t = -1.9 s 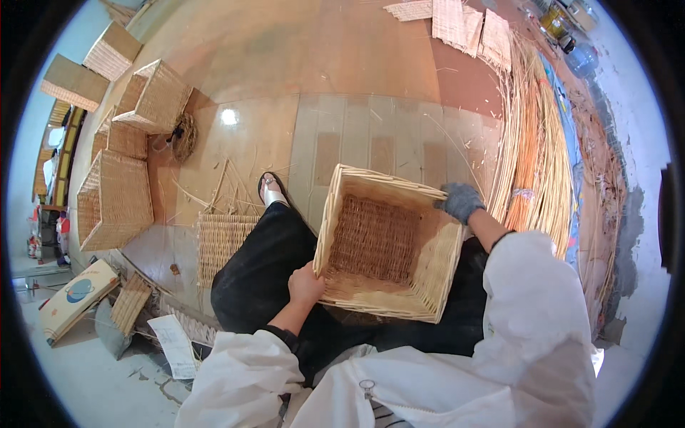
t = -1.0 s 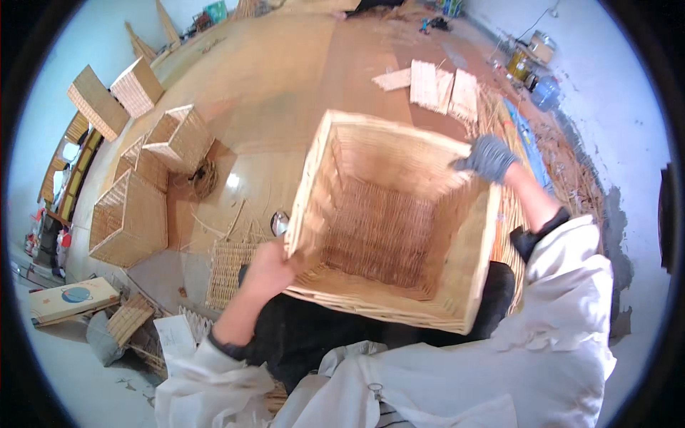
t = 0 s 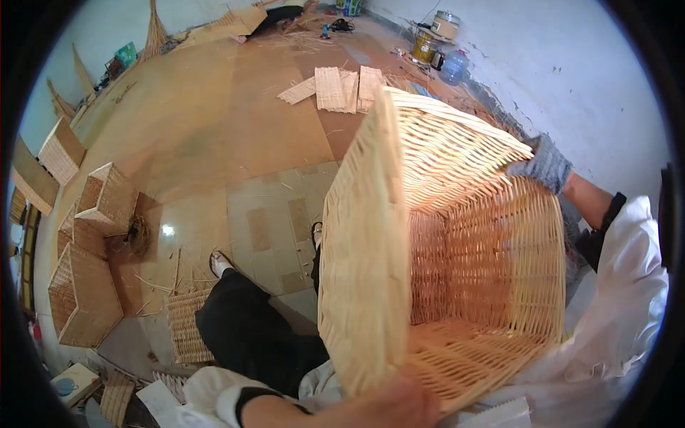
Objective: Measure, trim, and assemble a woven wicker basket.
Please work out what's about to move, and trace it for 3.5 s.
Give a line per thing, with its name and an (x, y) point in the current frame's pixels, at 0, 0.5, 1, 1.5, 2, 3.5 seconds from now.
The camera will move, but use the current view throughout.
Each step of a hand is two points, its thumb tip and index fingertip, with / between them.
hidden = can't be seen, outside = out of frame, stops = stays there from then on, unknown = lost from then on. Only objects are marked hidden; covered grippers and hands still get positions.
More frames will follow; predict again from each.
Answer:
square wicker basket with dark brown base: (437, 255) (407, 266) (436, 265) (457, 268) (307, 218) (297, 257)
left hand: (402, 415)/(411, 401) (424, 408)/(418, 396) (455, 386)/(449, 378) (472, 373)/(460, 369) (291, 270)/(268, 253) (278, 301)/(272, 304)
right hand: (505, 172)/(511, 154) (525, 179)/(522, 168) (525, 180)/(523, 170) (542, 197)/(541, 186) (394, 214)/(384, 212) (354, 270)/(360, 263)

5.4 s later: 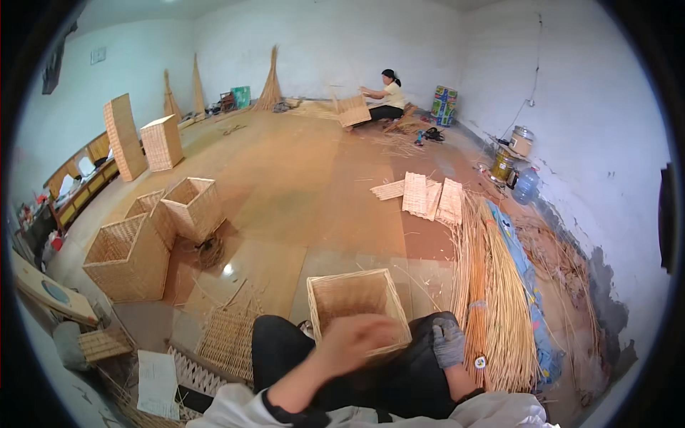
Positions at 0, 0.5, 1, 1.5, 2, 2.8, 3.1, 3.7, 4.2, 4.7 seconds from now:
square wicker basket with dark brown base: (355, 305) (355, 305) (355, 305) (355, 305) (355, 305) (355, 305) (355, 305) (354, 313) (373, 330) (370, 332)
left hand: (387, 339)/(395, 328) (307, 316)/(297, 315) (313, 314)/(304, 317) (314, 314)/(304, 317) (313, 313)/(304, 316) (311, 314)/(303, 316) (315, 324)/(304, 319) (320, 352)/(312, 348) (313, 327)/(317, 319) (337, 326)/(334, 318)
right hand: (436, 328)/(438, 324) (435, 302)/(434, 301) (405, 319)/(411, 318) (405, 320)/(409, 318) (405, 319)/(408, 317) (403, 320)/(408, 318) (407, 322)/(412, 320) (410, 336)/(418, 330) (375, 397)/(375, 394) (386, 313)/(391, 300)

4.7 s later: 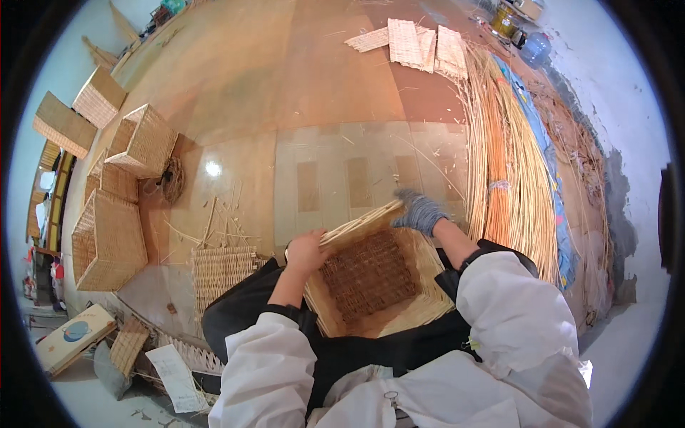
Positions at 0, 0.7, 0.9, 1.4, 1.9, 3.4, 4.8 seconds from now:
square wicker basket with dark brown base: (375, 274) (369, 273) (368, 274) (369, 269) (370, 270) (374, 272) (381, 237)
left hand: (330, 244)/(324, 234) (362, 233)/(353, 226) (359, 234)/(353, 229) (359, 237)/(353, 231) (357, 236)/(352, 230) (330, 283)/(311, 271) (333, 279)/(332, 280)
right hand: (390, 215)/(394, 195) (378, 225)/(378, 217) (375, 231)/(376, 220) (369, 229)/(367, 223) (367, 230)/(368, 224) (421, 266)/(435, 254) (434, 255)/(440, 259)

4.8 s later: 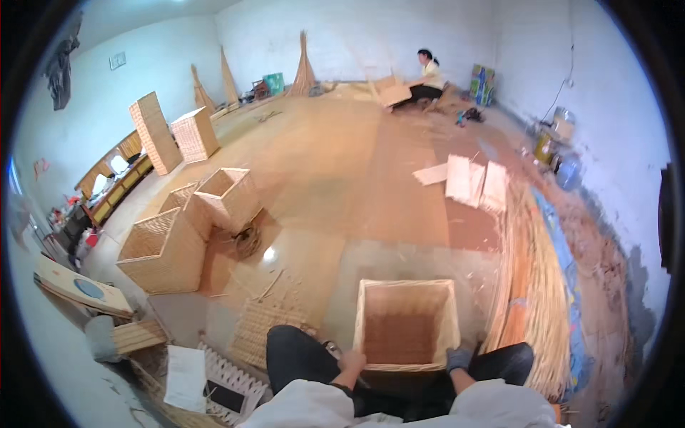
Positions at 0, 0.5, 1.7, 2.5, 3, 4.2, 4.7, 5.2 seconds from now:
square wicker basket with dark brown base: (405, 325) (400, 323) (392, 323) (390, 324) (379, 324) (393, 322) stops
right hand: (447, 347)/(453, 352) (442, 349)/(451, 347) (434, 340)/(445, 345) (435, 340)/(445, 345) (434, 341)/(444, 346) (439, 342)/(450, 345) stops

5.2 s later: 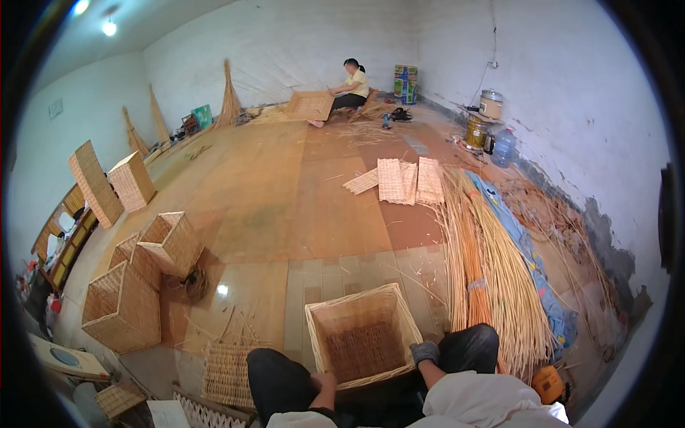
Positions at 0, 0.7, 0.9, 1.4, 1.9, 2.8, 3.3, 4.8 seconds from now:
left hand: (329, 372)/(322, 375) (331, 370)/(324, 376) (331, 370)/(324, 376) (329, 369)/(319, 372) (315, 361)/(291, 348) (313, 368)/(303, 370) (321, 372)/(312, 376) (321, 333)/(297, 316)
right hand: (412, 345)/(422, 346) (412, 345)/(422, 346) (412, 345)/(422, 346) (413, 350)/(425, 349) (413, 333)/(427, 320) (394, 311)/(405, 306) (390, 304)/(396, 290) (411, 364)/(421, 359)

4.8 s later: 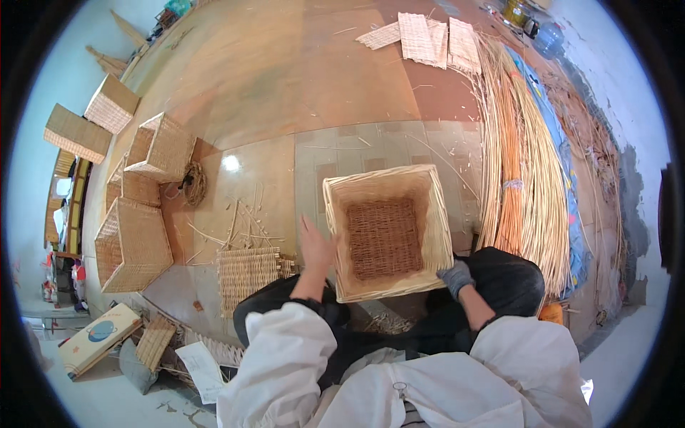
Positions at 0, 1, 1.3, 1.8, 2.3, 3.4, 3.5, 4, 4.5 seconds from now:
square wicker basket with dark brown base: (387, 232) (392, 233) (398, 215) (480, 344) (510, 326) (357, 238) (364, 245) (356, 240) (366, 238)
left hand: (338, 233)/(308, 215) (332, 233)/(326, 231) (325, 225)/(317, 224) (270, 420)/(267, 363) outside (327, 283)/(320, 274) (329, 283)/(323, 275) (330, 278)/(304, 273) (328, 266)/(296, 259)
right hand: (436, 271)/(447, 265) (448, 217)/(454, 214) (456, 181)/(474, 182) (641, 158)/(639, 132) (614, 201)/(619, 171) (422, 250)/(442, 241) (425, 260)/(448, 240) (414, 256)/(438, 241) (423, 266)/(436, 257)

